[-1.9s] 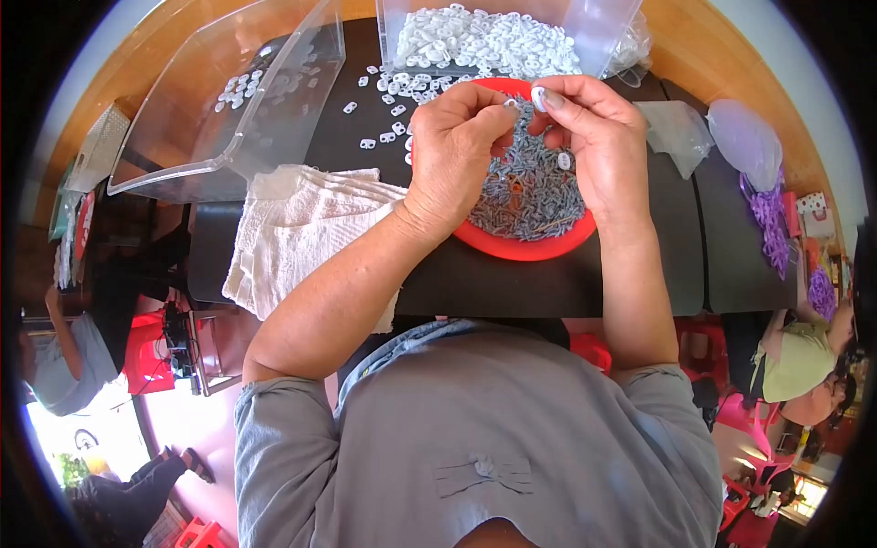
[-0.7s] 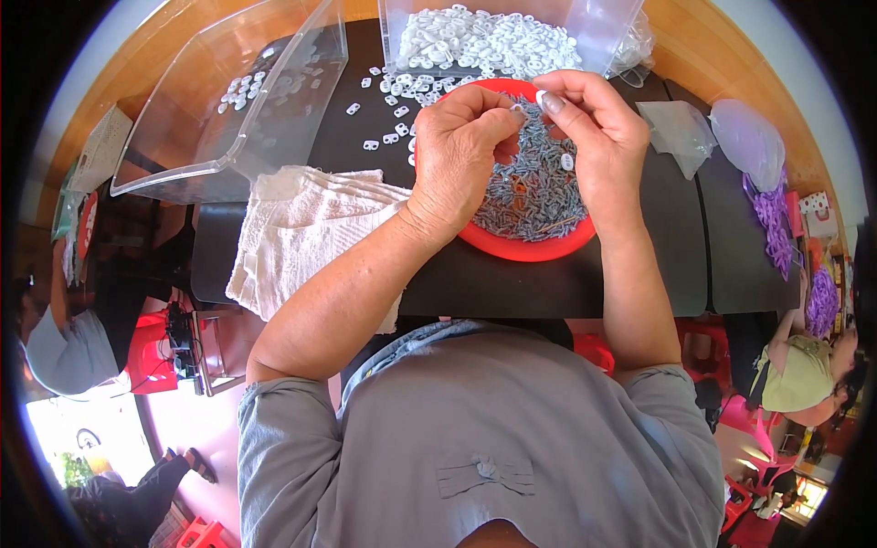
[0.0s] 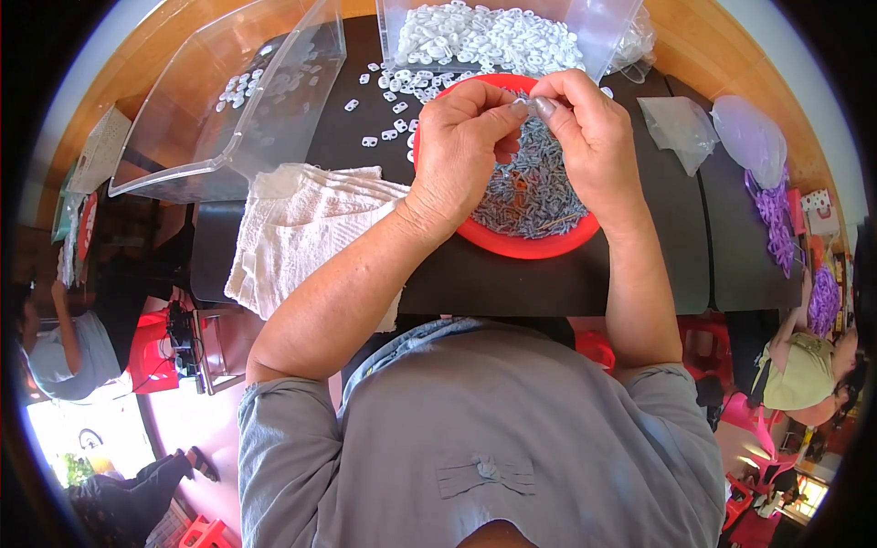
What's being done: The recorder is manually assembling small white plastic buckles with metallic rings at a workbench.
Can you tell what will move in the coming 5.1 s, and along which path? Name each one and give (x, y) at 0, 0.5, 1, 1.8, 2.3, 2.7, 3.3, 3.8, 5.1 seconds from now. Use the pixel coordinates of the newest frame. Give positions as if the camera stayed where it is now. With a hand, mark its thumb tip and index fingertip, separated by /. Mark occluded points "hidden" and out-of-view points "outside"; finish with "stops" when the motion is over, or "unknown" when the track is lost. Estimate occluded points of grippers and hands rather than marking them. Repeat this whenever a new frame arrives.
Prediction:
white plastic buckle shell: hidden hidden hidden (530, 93) (524, 96) (537, 106) (530, 121) (529, 127) hidden
white plastic buckle insert: (522, 103) (515, 104) (504, 108) hidden hidden (532, 118) hidden hidden hidden
left hand: (521, 107)/(522, 115) (515, 109)/(516, 119) (505, 111)/(508, 117) (510, 105)/(513, 116) (516, 104)/(519, 114) (553, 139)/(543, 100) (547, 145)/(539, 112) (548, 145)/(536, 122) unknown
right hand: (544, 101)/(544, 94) (533, 107)/(534, 102) (525, 110)/(523, 106) (546, 92)/(544, 76) (539, 96)/(541, 80) (562, 97)/(557, 74) (546, 106)/(537, 125) (546, 111)/(545, 135) (522, 89)/(516, 104)

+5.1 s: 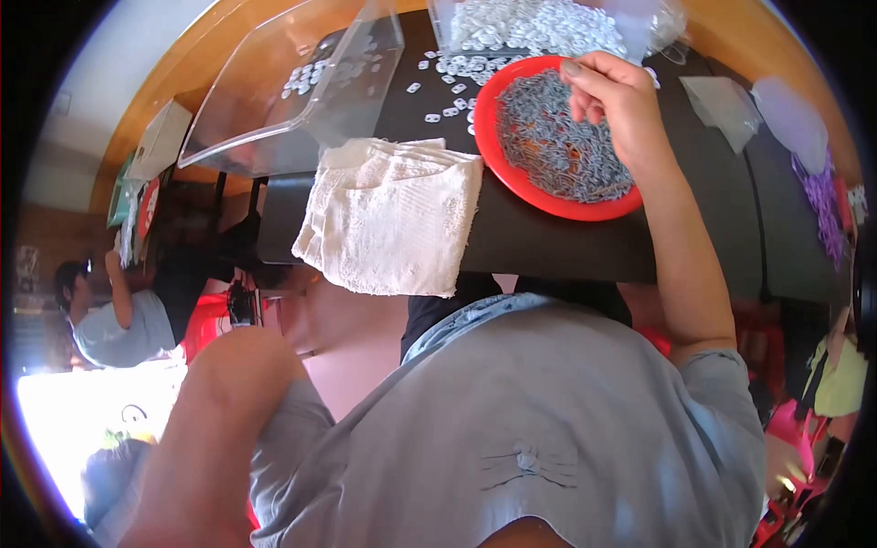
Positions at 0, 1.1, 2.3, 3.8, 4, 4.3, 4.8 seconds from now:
left hand: (97, 357)/(76, 346) (227, 190)/(228, 184) (423, 82)/(417, 77) (482, 83)/(473, 82) (537, 91)/(536, 83) (558, 103)/(554, 97) (546, 101)/(547, 106)
right hand: (563, 65)/(560, 80) (326, 500)/(312, 482) (453, 381)/(434, 373) (556, 112)/(562, 118) (557, 93)/(564, 107) (560, 76)/(567, 98) (555, 79)/(557, 99)

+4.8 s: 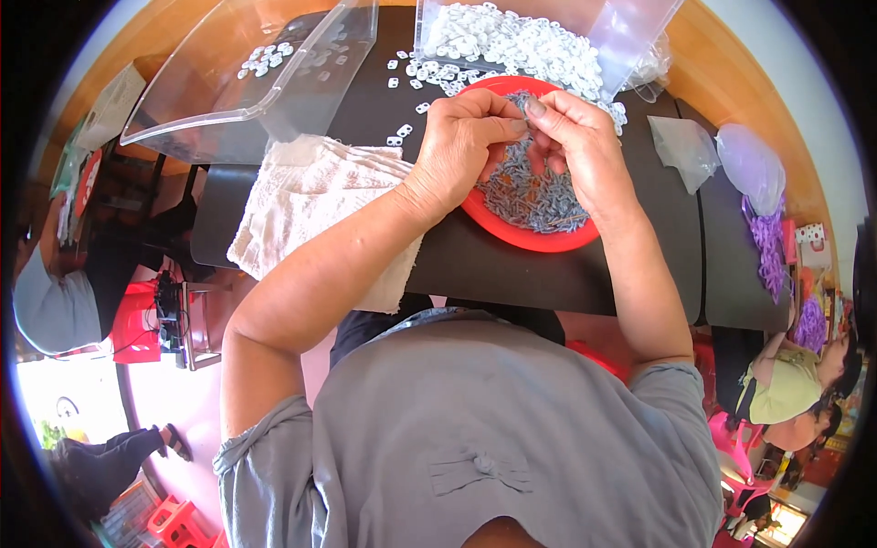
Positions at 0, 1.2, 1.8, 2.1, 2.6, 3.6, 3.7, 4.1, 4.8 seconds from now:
white plastic buckle insert: hidden (524, 125) (517, 112) (512, 108) (513, 111) (508, 108) (508, 107) (512, 110) (504, 118)
right hand: (534, 103)/(530, 123) (539, 107)/(528, 109) (532, 112)/(527, 113) (539, 112)/(540, 110) (536, 117)/(539, 111) (528, 114)/(525, 112) (530, 114)/(524, 111) (535, 113)/(532, 108) (521, 124)/(520, 116)

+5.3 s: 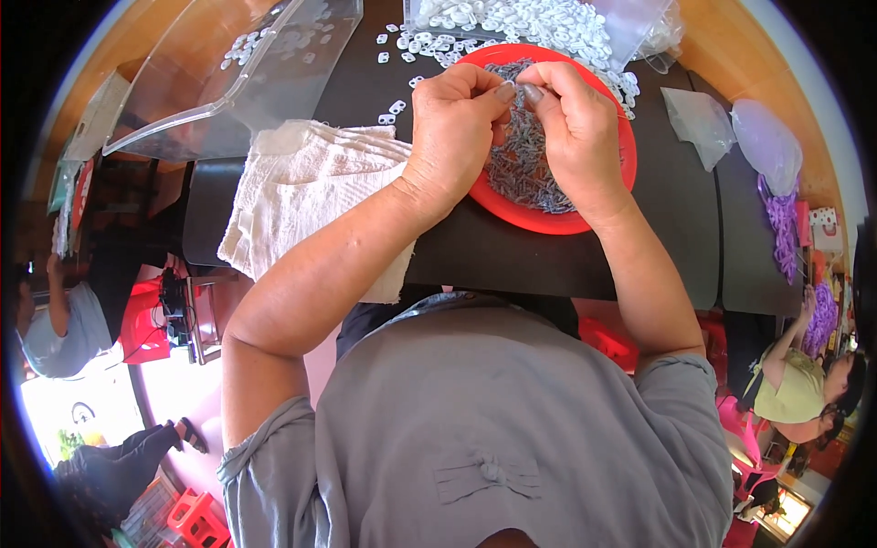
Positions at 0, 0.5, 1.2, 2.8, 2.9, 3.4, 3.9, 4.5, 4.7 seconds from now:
white plastic buckle insert: (511, 85) hidden hidden (526, 99) (518, 88) hidden hidden hidden (493, 52)
white plastic buckle shell: hidden hidden hidden (515, 23) (534, 39) (454, 105) (474, 92) (498, 77) (530, 63)
left hand: (511, 87)/(510, 96) (511, 94)/(510, 104) (512, 93)/(511, 102) (533, 105)/(529, 117) (522, 92)/(520, 104) (461, 45)/(472, 47) (456, 40)/(464, 42) (468, 46)/(478, 54) (489, 55)/(494, 69)
right hand: (540, 94)/(532, 83) (533, 101)/(528, 89) (533, 91)/(523, 80) (525, 18)/(513, 18) (545, 36)/(528, 33) (466, 99)/(456, 94) (467, 104)/(454, 90) (503, 76)/(495, 81) (543, 59)/(528, 63)

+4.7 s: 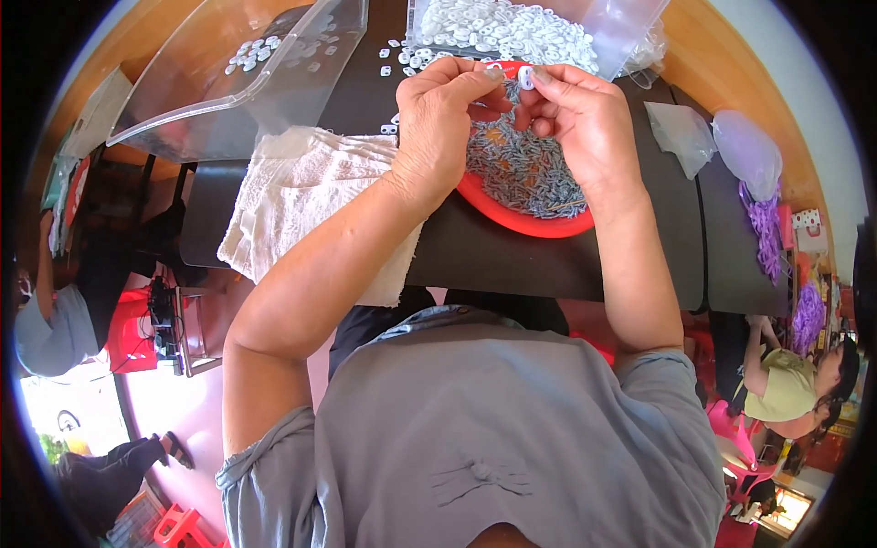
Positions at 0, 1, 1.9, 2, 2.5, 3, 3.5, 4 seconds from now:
white plastic buckle insert: (493, 67) (504, 79) (522, 101) (522, 103) hidden hidden hidden hidden
white plastic buckle shell: (526, 78) (516, 79) (530, 97) (531, 97) (528, 104) (519, 107) hidden hidden
left hand: (491, 70)/(494, 83) (503, 81)/(502, 91) (541, 119)/(532, 86) (542, 120)/(533, 87) (541, 124)/(531, 93) (538, 124)/(528, 103) outside (420, 91)/(413, 78)
right hand: (539, 75)/(525, 78) (531, 77)/(519, 83) (545, 83)/(530, 102) (547, 83)/(532, 104) (545, 89)/(534, 111) (541, 94)/(526, 116) (522, 100)/(533, 108) (522, 155)/(519, 140)

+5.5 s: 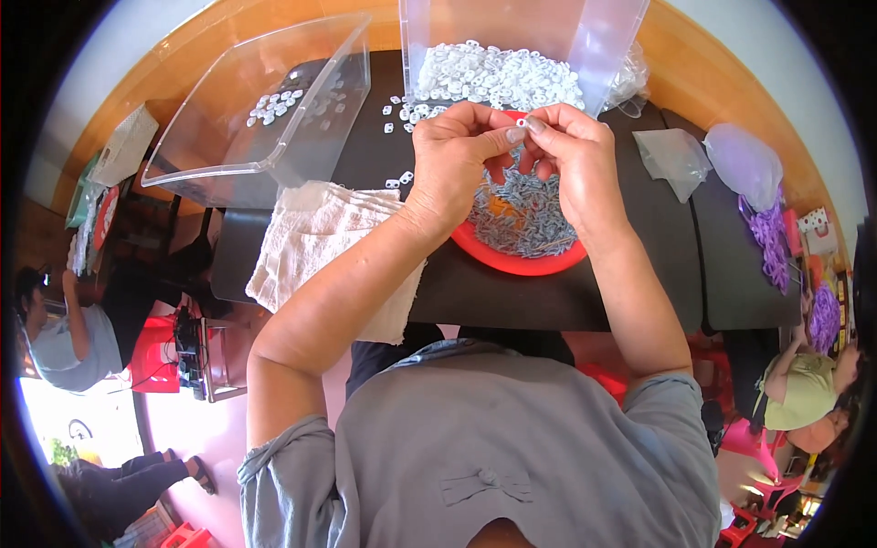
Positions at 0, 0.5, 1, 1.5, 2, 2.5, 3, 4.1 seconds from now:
white plastic buckle insert: (522, 123) (507, 137) (506, 143) (496, 137) (499, 140) stops
left hand: (517, 133)/(510, 127) (509, 146)/(500, 148) (508, 148)/(504, 151) (496, 139)/(495, 143) (495, 143)/(496, 147) (497, 148)/(497, 151) stops
right hand: (530, 122)/(521, 128) (520, 132)/(516, 130) (519, 136)/(508, 142) (515, 141)/(505, 144) (520, 143)/(515, 136) (517, 146)/(515, 141) (511, 158)/(504, 148) (517, 152)/(509, 143)

